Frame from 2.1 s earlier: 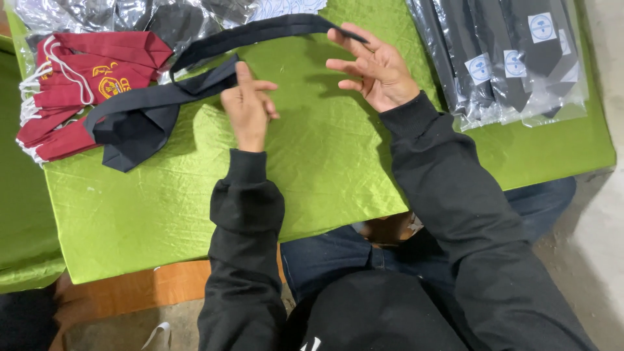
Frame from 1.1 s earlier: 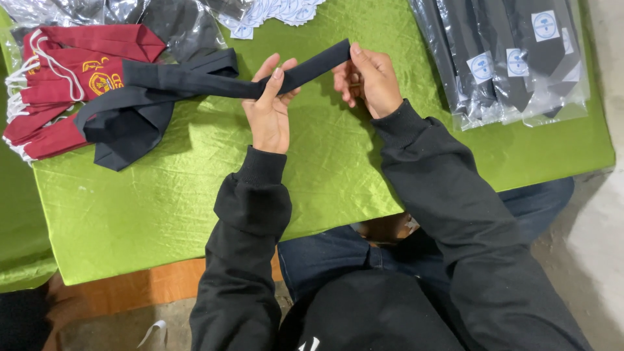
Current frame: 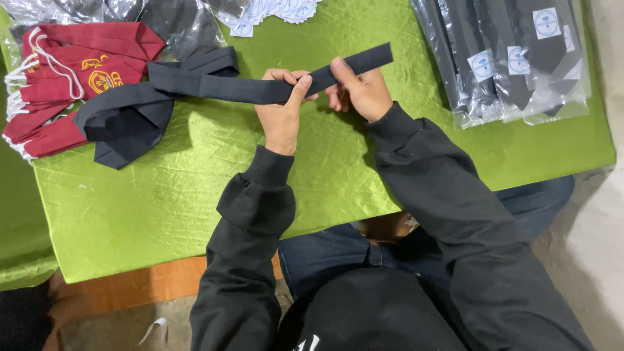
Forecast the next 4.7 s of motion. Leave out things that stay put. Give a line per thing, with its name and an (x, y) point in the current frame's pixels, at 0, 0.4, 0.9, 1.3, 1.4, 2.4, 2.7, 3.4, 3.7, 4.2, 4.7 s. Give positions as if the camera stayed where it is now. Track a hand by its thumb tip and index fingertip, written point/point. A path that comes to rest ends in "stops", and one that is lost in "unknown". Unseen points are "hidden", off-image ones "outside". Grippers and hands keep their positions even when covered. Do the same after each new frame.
black necktie: (205, 85) (210, 102) (223, 83) (228, 87) (226, 88) (274, 99) (277, 98) (280, 97) (282, 100) (289, 97) (292, 94)
left hand: (306, 76)/(294, 81) (307, 79)/(299, 80) (309, 77)/(303, 81) (304, 75)/(304, 77) (304, 75)/(304, 77) (312, 78)/(308, 75) (308, 77)/(307, 77) (310, 78)/(310, 74) stops
right hand: (339, 61)/(328, 88) (357, 48)/(334, 86) (330, 67)/(326, 94) (358, 46)/(334, 88) (345, 57)/(335, 77) (330, 66)/(325, 90) (328, 70)/(319, 87) (342, 58)/(327, 93) (342, 58)/(325, 92) (332, 65)/(326, 91) (332, 69)/(327, 85)

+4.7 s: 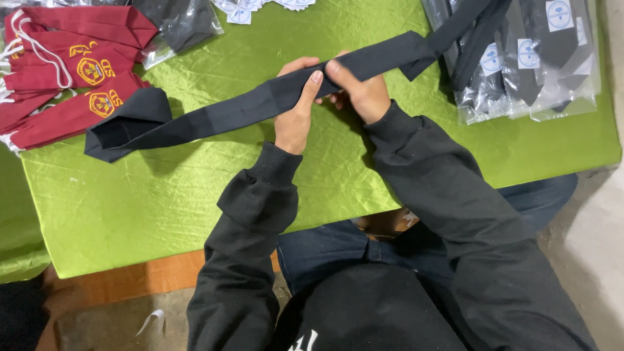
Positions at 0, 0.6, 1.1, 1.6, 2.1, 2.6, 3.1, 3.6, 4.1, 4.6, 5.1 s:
black necktie: (293, 87) (327, 68) (326, 80) (337, 73) (346, 70) (343, 71) (363, 64) (352, 64) (340, 70) (355, 62) (355, 56)
left hand: (316, 73)/(316, 65) (311, 75)/(307, 62) (303, 75)/(317, 66) (308, 76)/(314, 67) (310, 76)/(317, 68) (309, 78)/(316, 67) (300, 77)/(308, 68) (302, 76)/(315, 72) (315, 78)/(318, 68) (313, 79)/(304, 57) (311, 80)/(300, 58)
right hand: (335, 61)/(329, 78) (339, 53)/(324, 84) (339, 62)/(332, 76) (363, 40)/(342, 77) (335, 56)/(330, 87) (352, 49)/(338, 77) (338, 58)/(330, 90) (363, 39)/(345, 66) (351, 47)/(337, 79) (329, 63)/(333, 83) (358, 37)/(341, 53)

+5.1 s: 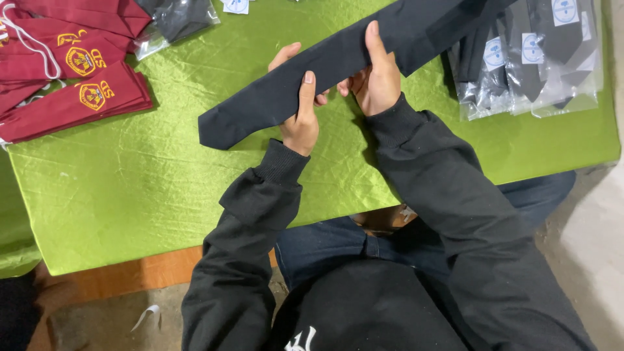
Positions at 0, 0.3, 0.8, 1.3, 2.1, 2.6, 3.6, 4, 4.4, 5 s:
black necktie: (356, 49) (359, 46) (376, 43) (381, 32) (396, 23) (362, 23) (340, 14) (341, 12) (332, 16) (328, 19)
left hand: (311, 73)/(299, 50) (312, 73)/(303, 52) (314, 72)/(313, 56) (320, 72)/(321, 54) (317, 75)/(324, 72) (352, 112)/(357, 109) (303, 62)/(309, 39) (309, 67)/(317, 47) (309, 66)/(318, 46) (303, 64)/(313, 45)
right hand: (359, 29)/(341, 45) (361, 27)/(348, 48) (337, 47)/(331, 72) (338, 50)/(332, 67) (354, 32)/(343, 60) (348, 40)/(343, 37) (316, 67)/(318, 50) (329, 47)/(338, 56) (315, 66)/(322, 67) (305, 96)/(313, 72)

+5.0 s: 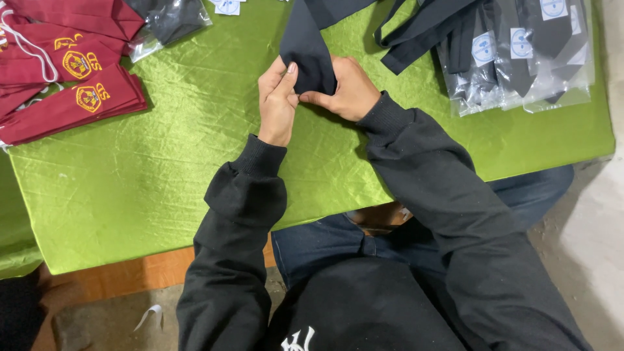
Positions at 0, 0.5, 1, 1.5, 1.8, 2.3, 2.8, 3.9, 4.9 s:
black necktie: (320, 20) (320, 21) (317, 21) (315, 24) (311, 26) (313, 26) (311, 28) (314, 31) (312, 33)
right hand: (299, 96)/(307, 72) (325, 45)/(344, 69) (297, 99)/(306, 74) (325, 50)/(341, 74) (309, 71)/(306, 76) (298, 105)/(303, 77) (334, 45)/(350, 75) (326, 51)/(346, 79) (299, 101)/(304, 88)

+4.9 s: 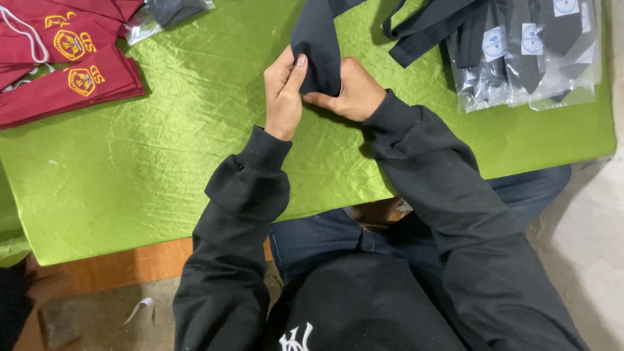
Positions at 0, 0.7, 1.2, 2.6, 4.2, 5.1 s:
black necktie: (320, 20) (329, 47) (347, 29) (299, 86) (232, 129) (214, 122)
left hand: (305, 55)/(315, 36) (303, 74)/(320, 26) (311, 57)/(305, 60) (234, 136)/(232, 126) (125, 153)/(132, 149) (182, 213)/(172, 184)
right hand: (303, 90)/(309, 77) (323, 76)/(348, 83) (388, 8)/outside (342, 43)/(319, 15) (311, 45)/(314, 35) (226, 221)/(203, 193)

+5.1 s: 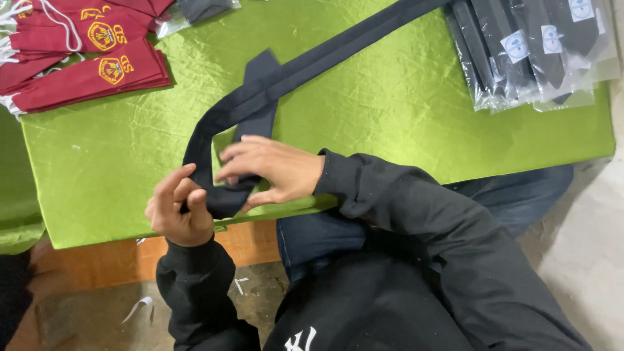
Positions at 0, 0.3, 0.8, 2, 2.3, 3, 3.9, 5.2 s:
black necktie: (234, 107) (243, 130) (289, 125) (280, 100) (281, 101) (233, 103) (240, 120) (231, 121)
left hand: (201, 191)/(191, 166) (224, 205)/(203, 178) (265, 201)/(244, 172) (200, 215)/(140, 178) (169, 202)/(140, 190) (74, 227)/(70, 222) (74, 215)/(66, 208) (68, 227)/(59, 223)
right hand: (240, 204)/(220, 176) (276, 130)/(267, 137) (365, 45)/(356, 49) unknown

